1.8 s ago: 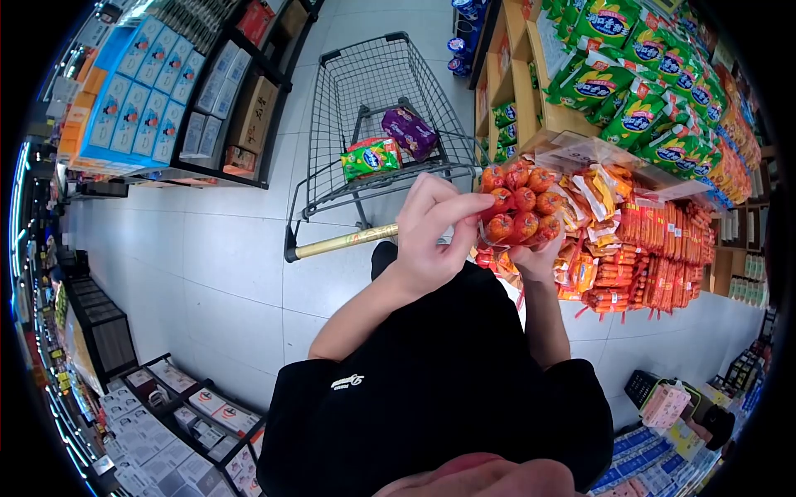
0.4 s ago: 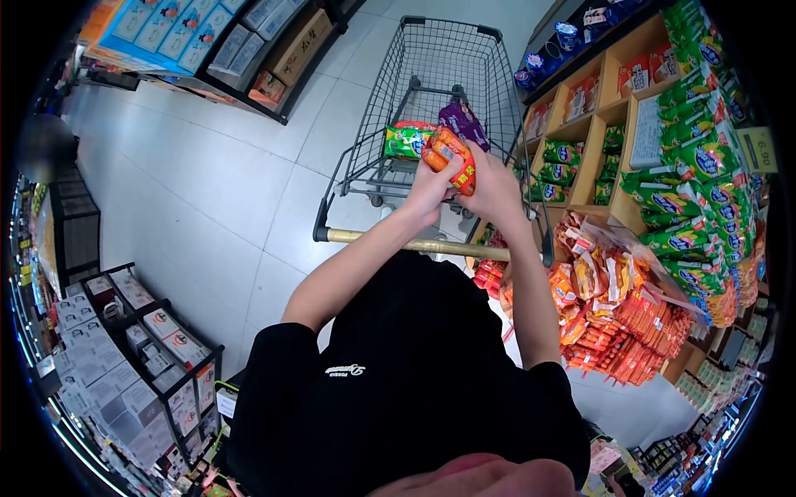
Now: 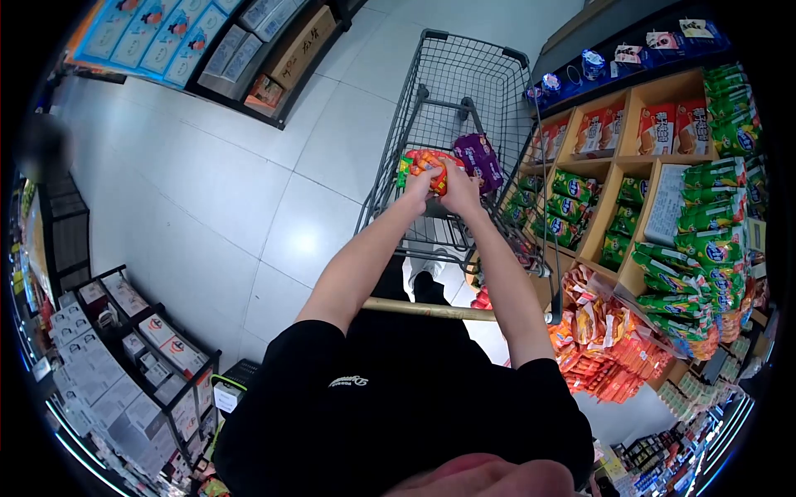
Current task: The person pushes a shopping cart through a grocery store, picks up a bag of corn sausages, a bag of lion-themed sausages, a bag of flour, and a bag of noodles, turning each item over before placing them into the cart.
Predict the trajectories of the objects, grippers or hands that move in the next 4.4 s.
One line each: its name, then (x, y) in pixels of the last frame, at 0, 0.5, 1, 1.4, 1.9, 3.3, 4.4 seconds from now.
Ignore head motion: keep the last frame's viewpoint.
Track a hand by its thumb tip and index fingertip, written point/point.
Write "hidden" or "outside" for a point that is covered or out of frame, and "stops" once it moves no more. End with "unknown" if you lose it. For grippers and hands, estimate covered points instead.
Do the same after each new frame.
wire shopping cart with gold handle: (454, 162) (454, 162) (454, 162) (454, 162) (454, 160) (342, 251) (340, 360)
red-orange bundle of sausages: (433, 169) (425, 180) (430, 186) (462, 382) stops
left hand: (440, 167)/(432, 166) (426, 175)/(424, 180) (417, 176)/(428, 185) (455, 222)/(449, 228) (410, 289)/(384, 287) (317, 396)/(318, 395) (374, 457)/(375, 454)
right hand: (439, 202)/(446, 161) (435, 189)/(433, 171) (435, 184)/(437, 181) (513, 255)/(513, 243) (521, 312)/(519, 316) (410, 389)/(425, 375) (435, 440)/(443, 429)

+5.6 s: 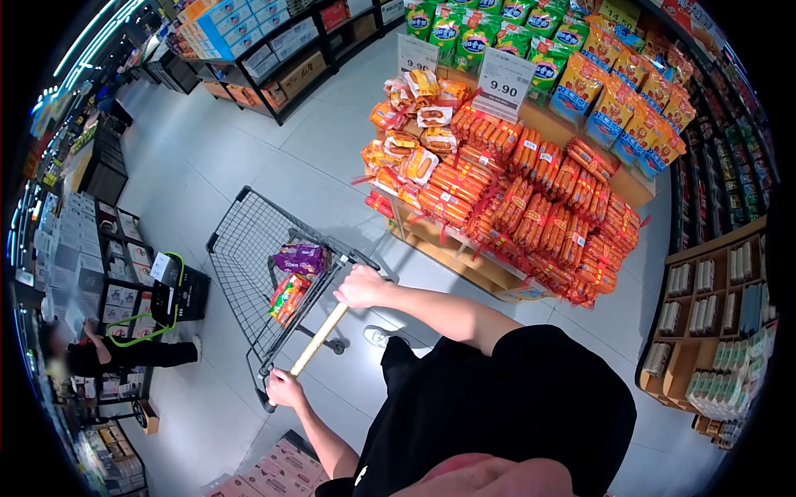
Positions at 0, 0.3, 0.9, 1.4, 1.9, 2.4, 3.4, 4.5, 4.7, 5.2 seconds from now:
wire shopping cart with gold handle: (280, 283) (306, 295) (346, 314) (372, 313) (388, 302) (401, 300) (388, 300) stops
orange and blue lion sausage bag: (641, 132) (641, 132) (641, 132) (641, 132) (641, 132) (629, 127) (612, 243) (587, 276) (590, 277) (585, 297)
left hand: (275, 370)/(283, 376) (310, 387)/(320, 394) (375, 401)/(376, 408) (430, 401)/(418, 405) (504, 337)/(487, 340) (516, 330)/(498, 334) (628, 308)/(607, 279) (624, 305)/(610, 288) (625, 306)/(614, 289) (624, 327)/(620, 317)
right hand: (337, 295)/(357, 297) (379, 306)/(396, 306) (450, 319)/(455, 316) (493, 342)/(494, 330) (636, 183)/(633, 178) (648, 136)/(652, 135) (670, 244)/(666, 224) (629, 304)/(621, 274) (631, 306)/(623, 275) (612, 321)/(601, 292)

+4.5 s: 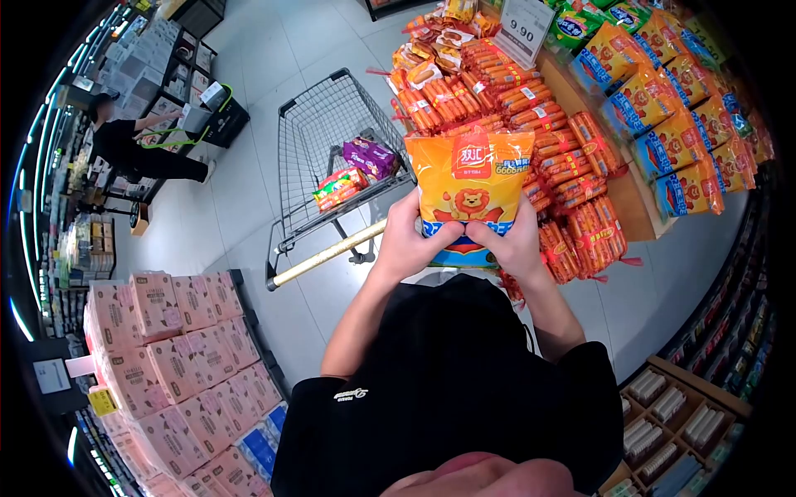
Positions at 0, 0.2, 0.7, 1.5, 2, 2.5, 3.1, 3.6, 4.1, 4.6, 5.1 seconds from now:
orange and blue lion sausage bag: (470, 199) (473, 199) (446, 216) (397, 137) (334, 144) (343, 164) (348, 172) (351, 164) (362, 159) (372, 152) (370, 160)
left hand: (461, 224)/(452, 191) (461, 226)/(454, 191) (411, 218)/(408, 195) (341, 143)/(339, 138) (309, 206)/(308, 201) (309, 210)/(308, 207) (305, 206)/(304, 205) stops
right hand: (467, 227)/(478, 185) (468, 231)/(479, 185) (451, 248)/(451, 200) (390, 168)/(389, 144) (346, 144)/(341, 129) (354, 166)/(351, 154) (359, 175)/(357, 164) (364, 164)/(363, 156) (372, 153)/(371, 148) (375, 155)/(378, 154) (375, 166)/(380, 166)

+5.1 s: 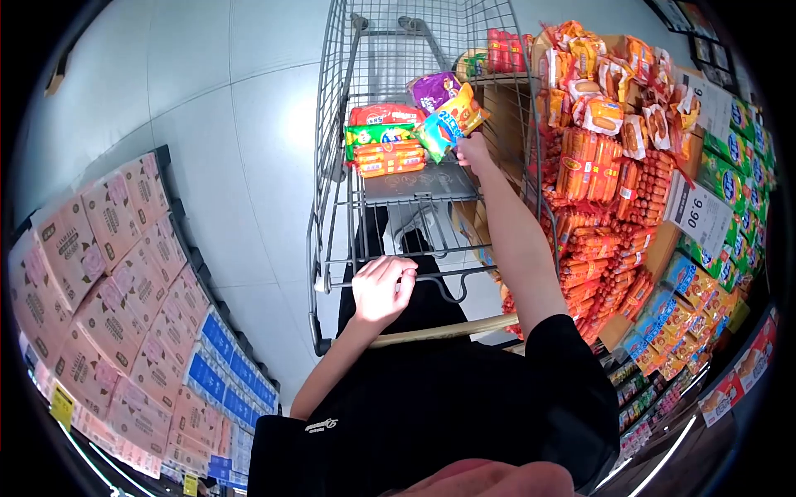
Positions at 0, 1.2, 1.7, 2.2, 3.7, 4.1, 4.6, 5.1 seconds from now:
wire shopping cart with gold handle: (417, 155) (444, 170) (440, 170) (414, 121) outside outside outside outside
left hand: (411, 267)/(411, 270) (389, 331)/(368, 326) (371, 331)/(361, 329) (334, 300)/(329, 298) outside outside unknown
right hand: (455, 138)/(458, 138) (516, 317)/(524, 308) (518, 311)/(516, 299) (506, 287)/(505, 273) (514, 108)/(520, 111) (545, 32)/(541, 32) outside outside

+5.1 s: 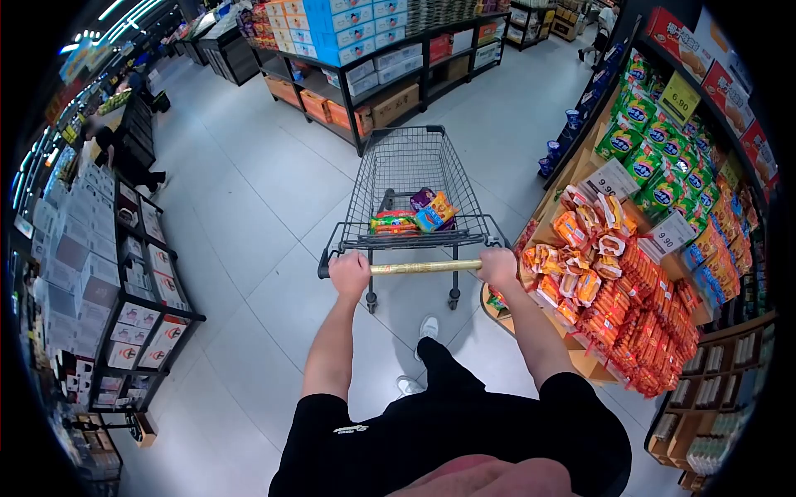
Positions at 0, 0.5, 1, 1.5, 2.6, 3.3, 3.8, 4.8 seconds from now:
wire shopping cart with gold handle: (410, 201) (416, 146) (417, 115) (416, 94) (466, 70) (477, 52) (491, 46) (517, 42)
left hand: (360, 255)/(358, 264) (367, 190)/(365, 194) (364, 147)/(363, 148) (367, 113)/(364, 116) (416, 78)/(414, 80) (438, 56)/(436, 58) (456, 47)/(454, 49) (490, 43)/(486, 43)
right hand: (483, 268)/(486, 265) (477, 206)/(479, 204) (461, 169)/(463, 169) (446, 149)/(449, 149) (483, 106)/(485, 106) (492, 83)/(493, 85) (500, 74)/(503, 77) (529, 65)/(530, 67)

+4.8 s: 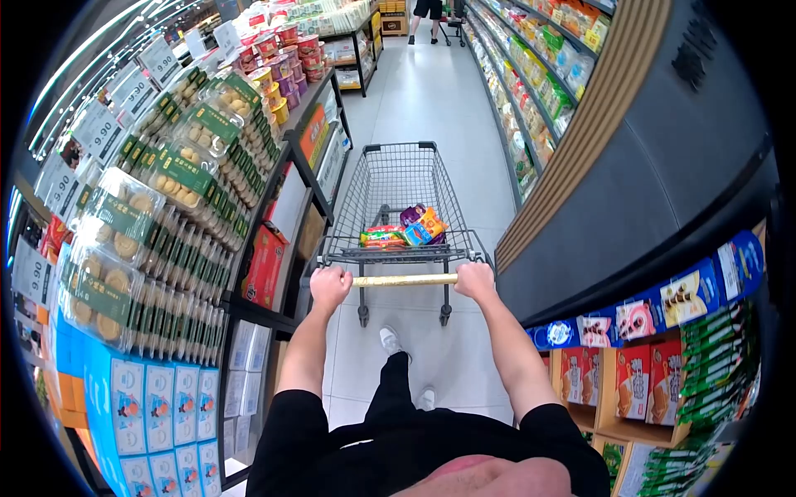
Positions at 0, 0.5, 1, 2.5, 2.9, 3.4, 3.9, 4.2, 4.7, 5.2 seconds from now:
wire shopping cart with gold handle: (402, 214) (392, 153) (399, 117) (395, 59) (395, 51) (384, 46) (360, 48) (349, 47) (333, 43) (320, 43)
left hand: (348, 273)/(341, 280) (359, 214)/(350, 207) (361, 164)/(356, 166) (385, 81)/(383, 82) (390, 70)/(389, 71) (392, 63)/(391, 63) (381, 58)/(380, 58) (372, 53)/(370, 55) (353, 50)/(351, 52) (339, 50)/(337, 52)
right hand: (461, 282)/(463, 279) (441, 213)/(447, 208) (445, 161)/(447, 160) (441, 75)/(439, 72) (437, 60)/(435, 58) (425, 50)/(424, 50) (403, 44)/(401, 44) (386, 45)/(384, 44) (362, 42)/(361, 42) (345, 43)/(345, 44)

